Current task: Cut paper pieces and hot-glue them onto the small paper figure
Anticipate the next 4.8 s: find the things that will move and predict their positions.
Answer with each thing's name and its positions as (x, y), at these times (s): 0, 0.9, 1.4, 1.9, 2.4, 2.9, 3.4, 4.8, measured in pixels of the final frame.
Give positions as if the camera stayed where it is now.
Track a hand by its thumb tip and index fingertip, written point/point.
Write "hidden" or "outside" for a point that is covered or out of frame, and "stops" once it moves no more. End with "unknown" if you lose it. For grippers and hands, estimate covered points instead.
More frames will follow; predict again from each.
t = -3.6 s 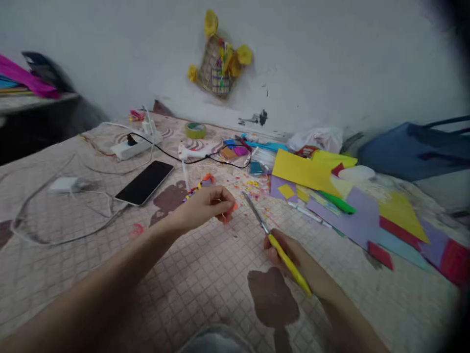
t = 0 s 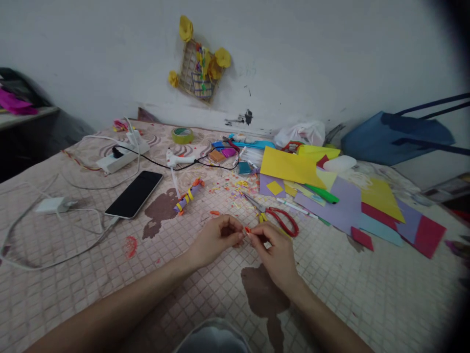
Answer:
small orange paper cutout: (246, 230) (243, 234) (237, 241) (237, 243) (237, 247) stops
small orange paper cutout: (215, 213) (215, 213) (214, 212) (216, 211) (216, 207) (238, 235) (243, 240) (236, 243)
left hand: (249, 237)/(243, 235) (243, 233)/(242, 237) (212, 213)/(218, 212) (213, 212)/(217, 214) (214, 206)/(215, 209) (241, 236)/(236, 237) (244, 236)/(242, 246) (189, 202)/(188, 190)
right hand: (252, 235)/(250, 242) (247, 234)/(244, 240) (245, 246)/(240, 239) (245, 245)/(240, 243) (247, 244)/(242, 243) (250, 237)/(246, 237) (247, 237)/(247, 243) (243, 242)/(240, 245)

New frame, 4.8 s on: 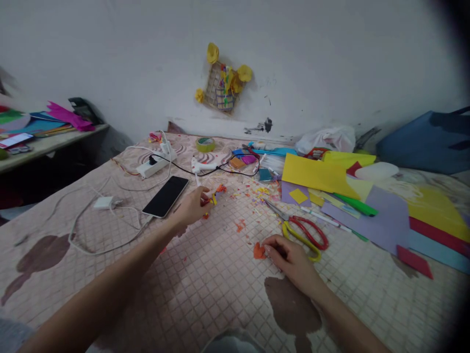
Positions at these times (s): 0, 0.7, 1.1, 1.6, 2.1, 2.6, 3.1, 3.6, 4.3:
white hot glue gun: (203, 166) (203, 166) (203, 166) (203, 166) (203, 166) (203, 166) (203, 166) (197, 165) (255, 130)
purple paper figure with yellow stripes: (212, 199) (220, 220) (222, 222) (222, 222) (215, 226) stops
small orange paper cutout: (259, 248) (259, 248) (259, 248) (259, 248) (259, 249) (257, 246) (212, 209) (201, 203) (207, 206)
left hand: (212, 205)/(211, 193) (215, 228)/(223, 219) (218, 230)/(223, 225) (219, 230)/(223, 220) (241, 239)/(246, 230) (252, 244)/(255, 249) (214, 210)/(211, 211) (201, 202)/(198, 206) (207, 207)/(205, 209)
right hand: (267, 248)/(264, 251) (267, 247)/(264, 250) (273, 243)/(270, 244) (273, 240)/(270, 241) (263, 247)/(262, 249) (262, 245)/(261, 246) (261, 212)/(260, 215) (203, 165)/(200, 163) (249, 144)/(250, 148)

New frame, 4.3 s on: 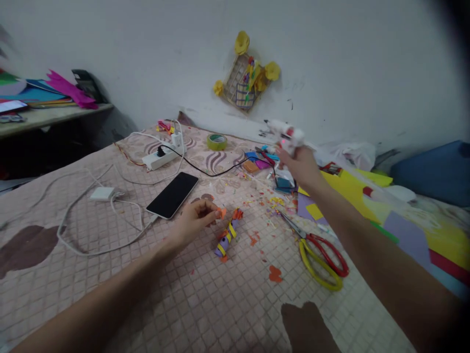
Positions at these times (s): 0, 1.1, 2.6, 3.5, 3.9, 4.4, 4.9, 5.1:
white hot glue gun: (287, 135) (286, 229) (300, 227) (312, 222) (317, 217) (320, 216) (306, 225) (304, 225)
small orange paper cutout: (275, 274) (275, 274) (275, 274) (275, 274) (278, 273) (272, 280) (217, 232) (210, 224)
small orange paper cutout: (222, 213) (230, 229) stops
left hand: (222, 214)/(219, 215) (225, 234)/(230, 234) (232, 224)/(227, 229) (234, 222)/(232, 213) (282, 274)/(278, 269) (272, 280)/(272, 285) (215, 233)/(213, 234) (213, 228)/(211, 229)
right hand: (278, 150)/(276, 154) (278, 245)/(296, 263) (290, 244)/(306, 264) (296, 238)/(312, 257) (303, 233)/(314, 254) (305, 232)/(316, 254) (294, 241)/(309, 260) (292, 241)/(308, 264)

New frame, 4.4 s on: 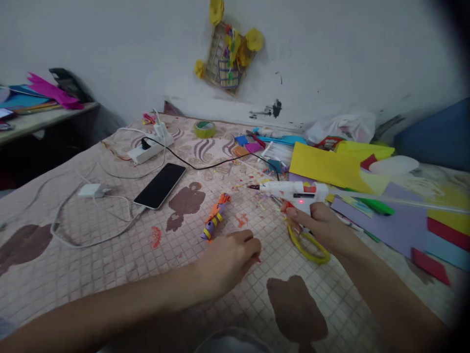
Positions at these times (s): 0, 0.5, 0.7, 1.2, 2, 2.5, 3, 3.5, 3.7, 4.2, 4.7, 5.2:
white hot glue gun: (298, 191) (287, 202) (286, 202) (284, 205) (283, 205) stops
small orange paper cutout: (257, 258) (201, 217) (194, 210) (196, 214) (205, 211) (201, 208) (208, 210) (210, 214) (212, 221) (216, 225) (215, 221) (218, 221)
left hand: (255, 257)/(255, 261) (197, 217)/(197, 219) (195, 213)/(195, 214) (193, 214)/(194, 215) (201, 212)/(200, 214) (201, 209)/(203, 205) (206, 212)/(205, 213) (207, 215)/(210, 214) (208, 221)/(214, 222) (214, 225)/(215, 226) (213, 225)/(211, 224) (211, 223)/(215, 224)
right hand: (286, 209)/(299, 229) (275, 219)/(291, 236) (272, 219)/(290, 240) (271, 221)/(289, 240) (270, 223)/(287, 240) (272, 222)/(294, 241) (273, 224)/(290, 241) (272, 225)/(285, 238) (273, 226)/(285, 240) (272, 227)/(282, 241) (273, 227)/(278, 236) (271, 226)/(281, 239)

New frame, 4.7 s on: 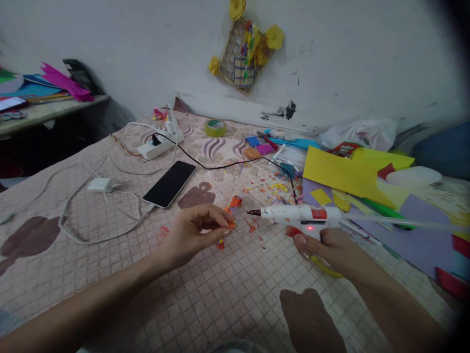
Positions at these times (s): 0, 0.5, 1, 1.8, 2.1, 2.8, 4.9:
white hot glue gun: (305, 217) (305, 218) (299, 232) (297, 234) (297, 234) (298, 235) (303, 218)
small orange paper cutout: (230, 227) (233, 226) (236, 235) (235, 236) (234, 236) (235, 237) (225, 213)
left hand: (229, 231)/(226, 230) (226, 229)/(231, 229) (226, 234)/(233, 239) (224, 235)/(234, 240) (223, 237)/(233, 241) (225, 238)/(234, 242) (226, 213)/(221, 216)
right hand: (292, 237)/(295, 246) (291, 236)/(300, 250) (287, 250)/(302, 264) (287, 254)/(303, 265) (287, 254)/(303, 265) (288, 254)/(305, 266) (289, 236)/(291, 243)

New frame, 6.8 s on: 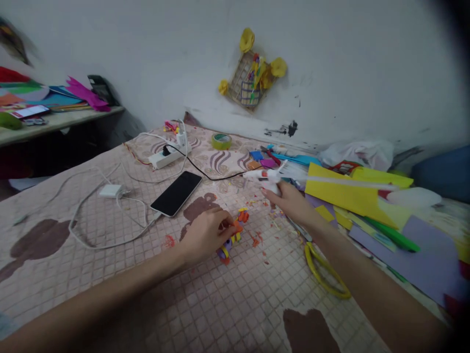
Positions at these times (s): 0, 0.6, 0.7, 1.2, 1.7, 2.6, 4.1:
white hot glue gun: (267, 178) (233, 156) (233, 157) (224, 168) (218, 175) stops
right hand: (264, 192)/(266, 195) (230, 164)/(232, 162) (230, 165)/(232, 162) (233, 168)/(237, 161) (244, 194)/(240, 193) (244, 231)/(241, 228) (249, 224)/(246, 228)

